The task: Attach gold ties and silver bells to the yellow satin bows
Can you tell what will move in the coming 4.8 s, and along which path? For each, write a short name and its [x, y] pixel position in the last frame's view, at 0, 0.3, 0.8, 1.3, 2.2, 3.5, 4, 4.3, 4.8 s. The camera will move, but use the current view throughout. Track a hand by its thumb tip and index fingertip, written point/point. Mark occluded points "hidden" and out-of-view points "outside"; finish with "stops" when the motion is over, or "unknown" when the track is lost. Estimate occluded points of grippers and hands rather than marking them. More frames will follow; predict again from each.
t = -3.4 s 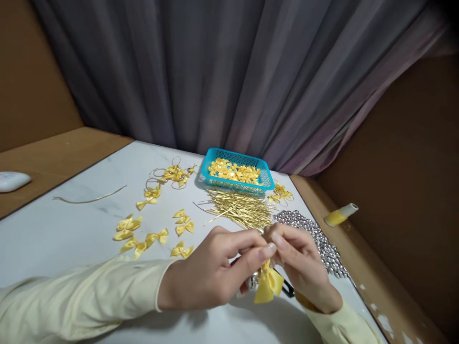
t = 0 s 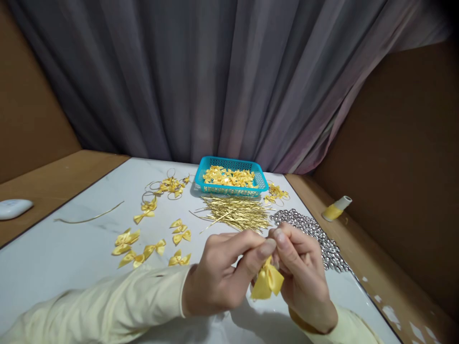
yellow satin bow with gold tie and silver bell: [267, 278] [276, 259] [281, 234] [279, 233] [276, 242] [278, 248] [281, 252] [285, 257] [286, 256]
left hand: [268, 252]/[271, 271] [275, 229]/[275, 252] [283, 214]/[280, 237] [284, 210]/[279, 235] [286, 216]/[272, 244] [281, 225]/[280, 250] [282, 223]/[282, 245] [282, 233]/[284, 247] [283, 228]/[286, 247]
right hand: [281, 236]/[282, 267] [289, 227]/[287, 256] [289, 216]/[283, 238] [291, 216]/[290, 238] [300, 246]/[286, 255] [298, 242]/[287, 252] [294, 228]/[301, 256] [289, 231]/[297, 260] [288, 222]/[291, 247]

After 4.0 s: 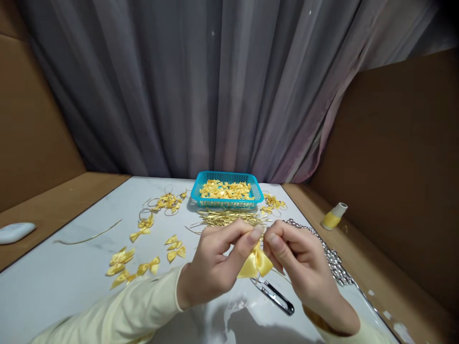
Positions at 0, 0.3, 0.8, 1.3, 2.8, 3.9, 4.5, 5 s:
yellow satin bow with gold tie and silver bell: [256, 262] [260, 267] [261, 266] [272, 280] [267, 278] [232, 251] [213, 257] [225, 272]
left hand: [257, 234]/[257, 256] [258, 243]/[261, 258] [258, 238]/[260, 257] [267, 258]/[270, 275] [258, 252]/[263, 265] [228, 235]/[232, 243] [210, 242]/[212, 252] [222, 254]/[226, 265]
right hand: [268, 238]/[277, 265] [264, 241]/[272, 270] [264, 233]/[269, 258] [267, 244]/[279, 272] [267, 232]/[281, 261] [245, 222]/[249, 248] [231, 238]/[229, 246] [237, 262]/[226, 258]

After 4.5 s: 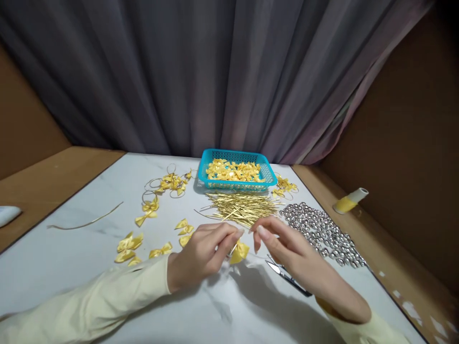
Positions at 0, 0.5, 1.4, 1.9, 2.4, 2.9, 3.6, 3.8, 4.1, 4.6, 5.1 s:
yellow satin bow with gold tie and silver bell: [240, 251] [254, 266] [260, 272] [262, 274] [262, 276] [261, 277] [259, 273] [259, 275] [259, 274] [259, 245] [268, 246]
left hand: [235, 234]/[238, 246] [249, 248]/[253, 259] [254, 253]/[256, 265] [257, 256]/[258, 271] [258, 257]/[258, 274] [257, 257]/[259, 273] [256, 252]/[259, 265] [257, 253]/[259, 266] [257, 253]/[258, 266] [254, 231]/[250, 247] [267, 239]/[261, 250]
right hand: [261, 231]/[256, 239] [263, 254]/[251, 249] [273, 262]/[269, 277] [276, 271]/[269, 281] [277, 274]/[269, 284] [276, 275]/[265, 281] [270, 267]/[275, 281] [272, 272]/[272, 284] [273, 273]/[266, 282] [286, 244]/[285, 243] [267, 258]/[272, 266]

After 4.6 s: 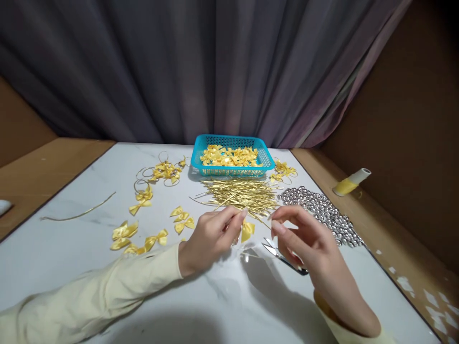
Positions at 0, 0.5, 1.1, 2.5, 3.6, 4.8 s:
yellow satin bow with gold tie and silver bell: [247, 230] [259, 231] [259, 220] [271, 219] [280, 212] [289, 207]
left hand: [243, 216]/[238, 233] [256, 223]/[251, 235] [254, 214]/[255, 220] [261, 219]/[270, 220] [272, 207]/[277, 210] [281, 203]/[284, 213]
right hand: [275, 227]/[274, 227] [257, 242]/[262, 250] [295, 211]/[288, 205] [259, 225]/[253, 235] [266, 223]/[270, 236] [277, 215]/[282, 235]

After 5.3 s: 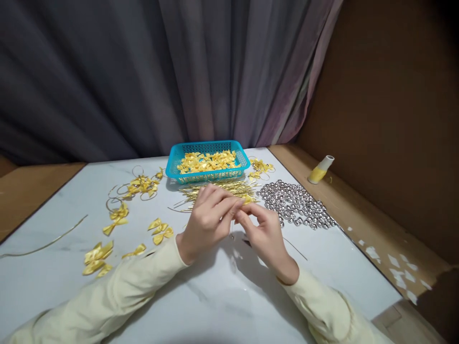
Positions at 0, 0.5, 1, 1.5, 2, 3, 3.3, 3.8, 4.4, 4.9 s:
yellow satin bow with gold tie and silver bell: [247, 201] [251, 199] [256, 195] [249, 200] [248, 201] [237, 196] [234, 198] [235, 201] [239, 200] [240, 197]
left hand: [238, 204]/[241, 207] [246, 205]/[247, 211] [251, 197]/[250, 205] [249, 199]/[245, 208] [251, 198]/[246, 207] [234, 193]/[230, 210] [233, 204]/[235, 215] [231, 208]/[236, 212] [234, 200]/[228, 216] [235, 194]/[224, 211]
right hand: [238, 212]/[236, 223] [246, 212]/[248, 228] [249, 205]/[252, 217] [247, 205]/[253, 215] [244, 195]/[241, 201] [239, 204]/[237, 209] [236, 208]/[232, 214] [237, 212]/[235, 220] [238, 208]/[246, 224] [241, 205]/[246, 219]

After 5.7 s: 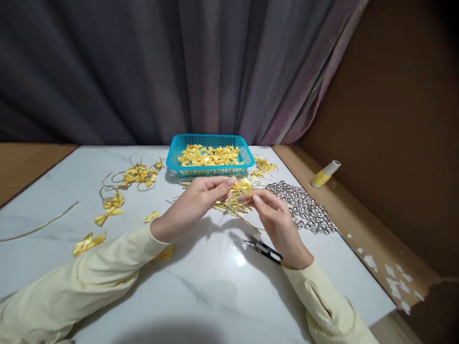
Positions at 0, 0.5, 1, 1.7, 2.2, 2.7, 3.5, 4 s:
yellow satin bow with gold tie and silver bell: [242, 187] [245, 190] [248, 194] [244, 187] [241, 181] [240, 182] [237, 179] [244, 189]
left hand: [237, 181]/[226, 201] [241, 186]/[229, 204] [243, 187]/[233, 207] [237, 181]/[222, 200] [234, 175]/[220, 198] [234, 180]/[222, 201] [230, 178]/[223, 198] [238, 186]/[239, 200]
right hand: [254, 200]/[247, 199] [246, 205]/[241, 201] [245, 206]/[242, 196] [250, 206]/[247, 207] [250, 207]/[245, 214] [256, 204]/[253, 212] [260, 202]/[254, 208] [248, 207]/[234, 211]

